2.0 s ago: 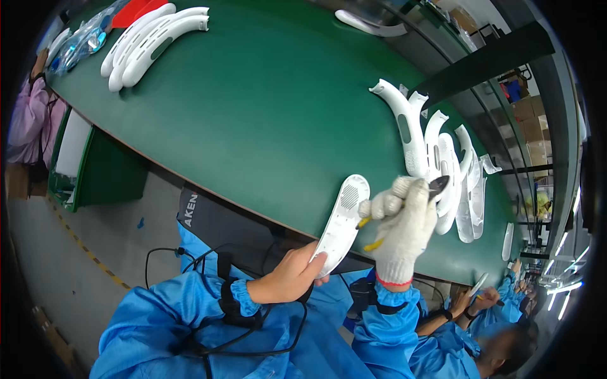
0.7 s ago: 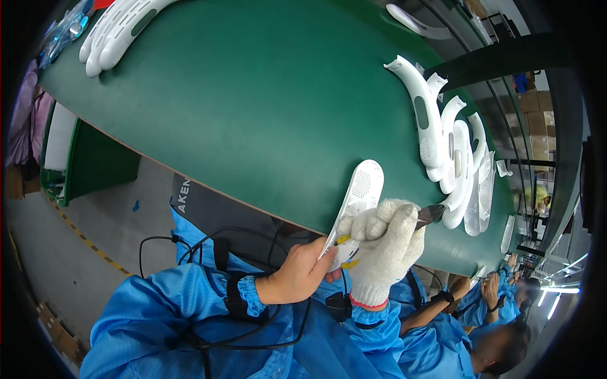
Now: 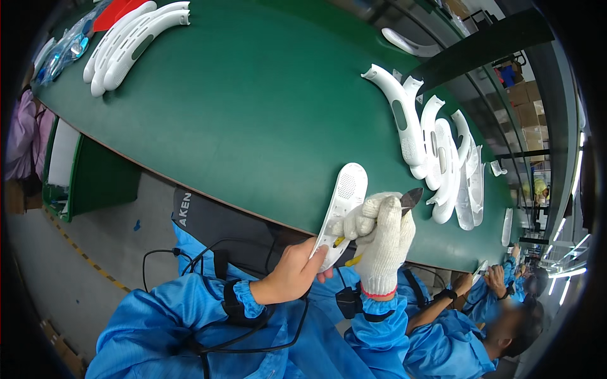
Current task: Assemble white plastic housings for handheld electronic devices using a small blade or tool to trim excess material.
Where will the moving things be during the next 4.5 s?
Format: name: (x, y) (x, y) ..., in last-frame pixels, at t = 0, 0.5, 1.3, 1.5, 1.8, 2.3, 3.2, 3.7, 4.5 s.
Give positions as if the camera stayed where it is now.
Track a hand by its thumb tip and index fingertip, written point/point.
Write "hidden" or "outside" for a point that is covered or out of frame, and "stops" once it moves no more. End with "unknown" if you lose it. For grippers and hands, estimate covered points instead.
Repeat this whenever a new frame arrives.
yellow-handled cutting pliers: (389, 216) (386, 219) (388, 212) (386, 220) (425, 200) (371, 134) (368, 130) (371, 133) (373, 156)
curved white plastic housing: (341, 213) (334, 215) (332, 211) (330, 212) (314, 217) (422, 1) (465, 113) stops
curved white plastic housing: hidden hidden outside outside outside outside (312, 8) (358, 8) (306, 129)
left hand: (323, 248)/(332, 255) (320, 249)/(328, 257) (319, 248)/(328, 254) (320, 246)/(328, 251) (302, 255)/(310, 251) (296, 4)/(307, 0) (317, 23)/(323, 1) (339, 11)/(344, 1) (296, 147)/(271, 100)
right hand: (392, 198)/(370, 211) (387, 199)/(368, 208) (388, 194)/(371, 206) (386, 201)/(366, 208) (428, 182)/(403, 188) (368, 113)/(350, 124) (361, 117)/(344, 128) (369, 113)/(351, 123) (373, 136)/(355, 136)

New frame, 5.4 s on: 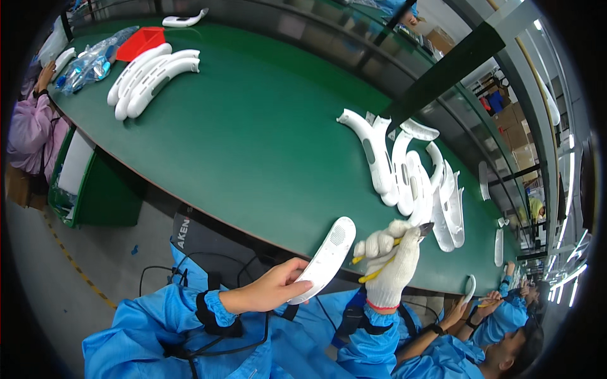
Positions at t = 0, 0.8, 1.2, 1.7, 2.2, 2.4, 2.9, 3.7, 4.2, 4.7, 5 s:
yellow-handled cutting pliers: (400, 244) (377, 226) (388, 232) (366, 229) (358, 219) (360, 217) (358, 219) (363, 220) (365, 220) (372, 226) (371, 230)
left hand: (311, 284)/(315, 272) (317, 260)/(332, 281) (315, 257)/(338, 283) (309, 255)/(329, 283) (309, 259)/(330, 288) (312, 257)/(327, 291) (310, 261)/(329, 289) (312, 260)/(327, 293) (312, 260)/(327, 292) (314, 262)/(335, 286) (312, 261)/(335, 286)
right hand: (418, 229)/(394, 231) (388, 207)/(366, 215) (410, 217)/(385, 223) (371, 212)/(352, 212) (369, 196)/(349, 212) (371, 198)/(349, 214) (365, 199)/(347, 210) (374, 199)/(353, 211) (374, 203)/(353, 216) (386, 205)/(364, 220) (384, 209)/(361, 221)

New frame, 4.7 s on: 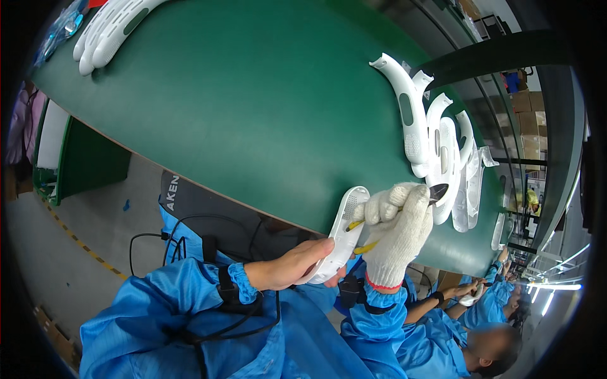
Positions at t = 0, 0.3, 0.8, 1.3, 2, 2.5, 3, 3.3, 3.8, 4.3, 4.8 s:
yellow-handled cutting pliers: (406, 210) (403, 214) (400, 213) (403, 213) (405, 215) (406, 217) (397, 237) (395, 216) (401, 198) (384, 224) (386, 218)
curved white plastic housing: (342, 237) (340, 237) (338, 240) (338, 236) (340, 238) (340, 237) (336, 237) (333, 232) (337, 209) (342, 208) (343, 209)
left hand: (327, 237)/(347, 264) (325, 236)/(348, 264) (327, 242)/(345, 268) (323, 234)/(347, 261) (325, 237)/(346, 265) (324, 237)/(347, 262) (324, 235)/(344, 263) (321, 264)/(332, 252) (322, 243)/(333, 243) stops
right hand: (426, 188)/(397, 201) (422, 193)/(393, 201) (415, 187)/(389, 197) (424, 186)/(398, 199) (424, 193)/(399, 200) (427, 197)/(401, 205) (409, 219)/(386, 219) (411, 191)/(389, 197) (420, 171)/(392, 189) (404, 200)/(373, 213) (403, 196)/(375, 205)

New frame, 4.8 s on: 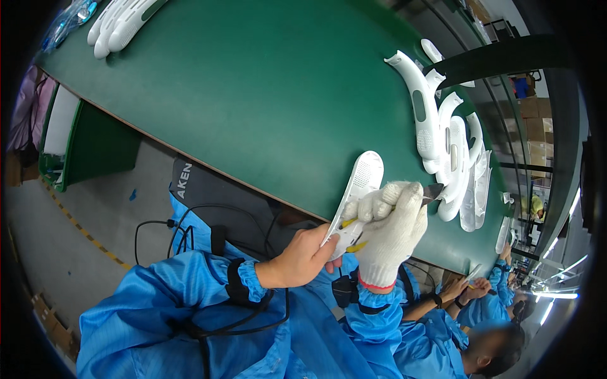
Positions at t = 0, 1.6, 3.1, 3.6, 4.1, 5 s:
yellow-handled cutting pliers: (400, 208) (401, 212) (377, 118) (379, 117) (384, 119) (389, 121)
curved white plastic housing: (355, 202) (353, 201) outside (462, 27) stops
left hand: (336, 238)/(344, 239) (334, 236)/(340, 242) outside outside (252, 13)/outside (255, 15)/outside
right hand: (417, 188)/(390, 196) (414, 186)/(390, 193) (378, 93)/(357, 105) (378, 92)/(358, 103) (387, 92)/(369, 103) (392, 92)/(377, 106)

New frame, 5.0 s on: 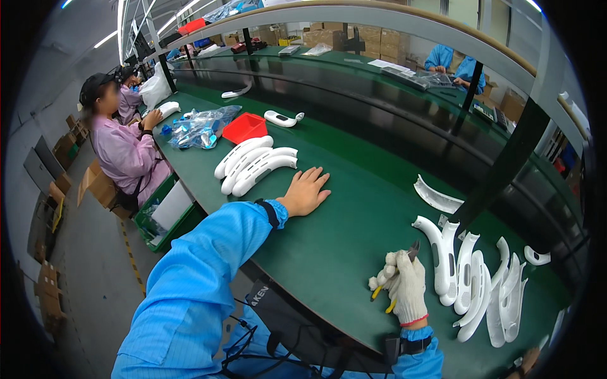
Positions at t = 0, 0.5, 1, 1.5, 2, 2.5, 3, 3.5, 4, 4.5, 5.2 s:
yellow-handled cutting pliers: (402, 270) (403, 270) (403, 269) (400, 268) (407, 272) (430, 321) (404, 326) (403, 321) (401, 323) (402, 316) (404, 314)
curved white plastic housing: (284, 119) (284, 119) (302, 122) (385, 150) (337, 264) (366, 332) (362, 344) stops
left hand: (326, 193)/(326, 174) (326, 154)/(331, 154) (324, 144)/(319, 131) (357, 135)/(356, 126) (309, 278)/(321, 262) (350, 363)/(356, 365) (344, 375)/(349, 378) (355, 343)/(368, 362) (359, 335)/(379, 356) stops
right hand: (404, 249)/(395, 261) (405, 252)/(394, 263) (402, 258)/(390, 264) (401, 252)/(390, 259) (408, 252)/(396, 259) (446, 304)/(426, 307) (406, 312)/(393, 312) (412, 306)/(396, 311) (411, 306)/(395, 311) (412, 302)/(393, 312) (415, 297)/(398, 307)

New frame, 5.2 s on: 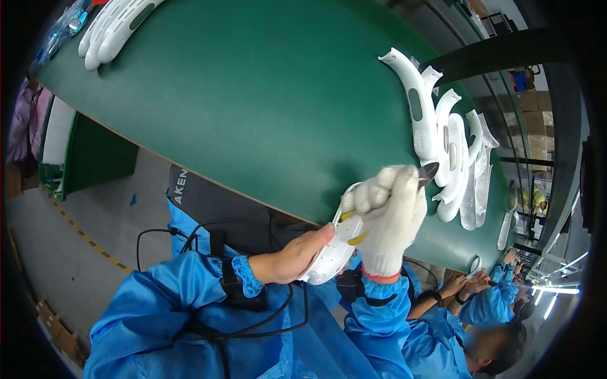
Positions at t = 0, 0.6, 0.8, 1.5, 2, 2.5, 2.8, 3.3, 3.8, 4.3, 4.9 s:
yellow-handled cutting pliers: (400, 194) (406, 204) (405, 204) (404, 198) (409, 185) (391, 216) (390, 213) (391, 217) (392, 210) (395, 208) (393, 213)
curved white plastic housing: (340, 237) (345, 235) (345, 237) (341, 234) (342, 203) (347, 198) (348, 199) (348, 200) (345, 198) (345, 202) (347, 203)
left hand: (326, 222)/(353, 244) (330, 224)/(354, 246) (331, 227)/(353, 252) (329, 235)/(345, 248) (329, 240)/(338, 241) (332, 238)/(342, 241) (331, 239)/(340, 241) stops
right hand: (415, 169)/(390, 182) (421, 182)/(395, 194) (420, 181)/(394, 192) (418, 177)/(393, 181) (428, 157)/(398, 169) (403, 194)/(376, 202) (402, 192)/(377, 196) (403, 194)/(377, 196) (408, 183)/(379, 198) (407, 184)/(381, 201) (402, 190)/(378, 199)

